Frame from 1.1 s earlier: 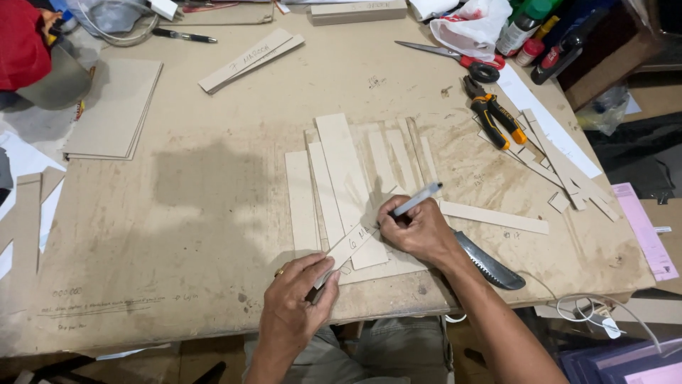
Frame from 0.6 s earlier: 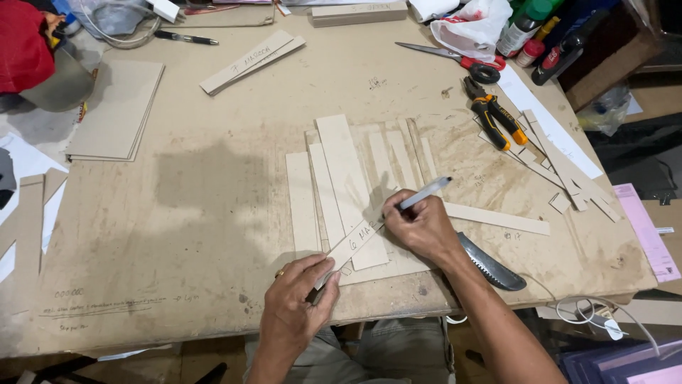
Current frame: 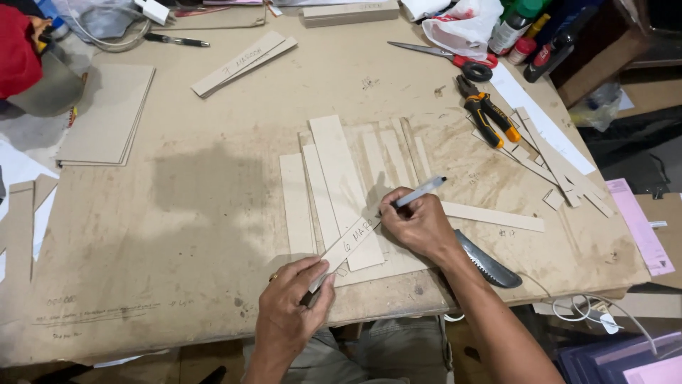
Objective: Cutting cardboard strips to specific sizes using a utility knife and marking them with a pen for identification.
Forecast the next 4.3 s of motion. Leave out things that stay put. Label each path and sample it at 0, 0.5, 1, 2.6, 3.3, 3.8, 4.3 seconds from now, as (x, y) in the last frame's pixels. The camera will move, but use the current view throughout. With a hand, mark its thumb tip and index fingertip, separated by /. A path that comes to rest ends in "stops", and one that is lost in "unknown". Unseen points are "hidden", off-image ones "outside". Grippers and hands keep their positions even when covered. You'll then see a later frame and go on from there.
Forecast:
cardboard strip labeled 6 MAROON: (351, 241) (351, 240) (351, 241) (242, 59) (236, 61) stops
gray marker pen: (416, 194) (417, 192) (412, 190) hidden (486, 158) stops
utility knife: (485, 261) (485, 261) (485, 261) (485, 261) (485, 261) (485, 261) (495, 206)
narrow cardboard offcut strip: (491, 217) (491, 217) (491, 217) (491, 217) (491, 217) (491, 217) (498, 194)
left hand: (333, 281)/(327, 264) (332, 281)/(325, 265) (331, 281)/(323, 265) (204, 81)/(174, 56) (248, 205)/(235, 183) (296, 243)/(280, 212) (320, 279)/(300, 243)
right hand: (384, 209)/(380, 218) (384, 205)/(381, 213) (385, 207)/(380, 212) (518, 232)/(511, 248) (492, 192)/(510, 190) (442, 282)/(447, 260) (494, 213)/(494, 197)

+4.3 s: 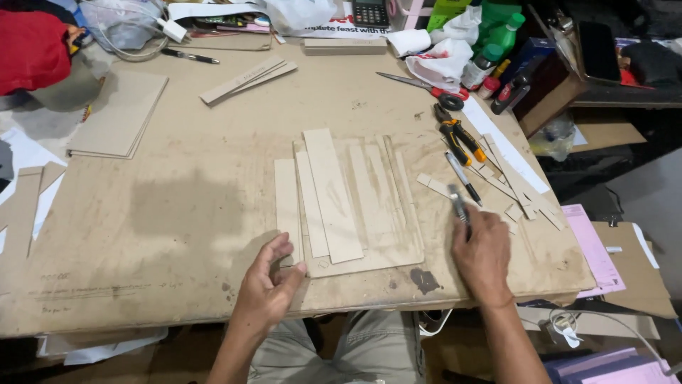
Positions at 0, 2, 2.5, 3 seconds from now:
utility knife: (461, 213) (461, 230) stops
right hand: (460, 219)/(461, 206) (595, 276)/(600, 292) (584, 273)/(591, 283) (578, 264)/(582, 261)

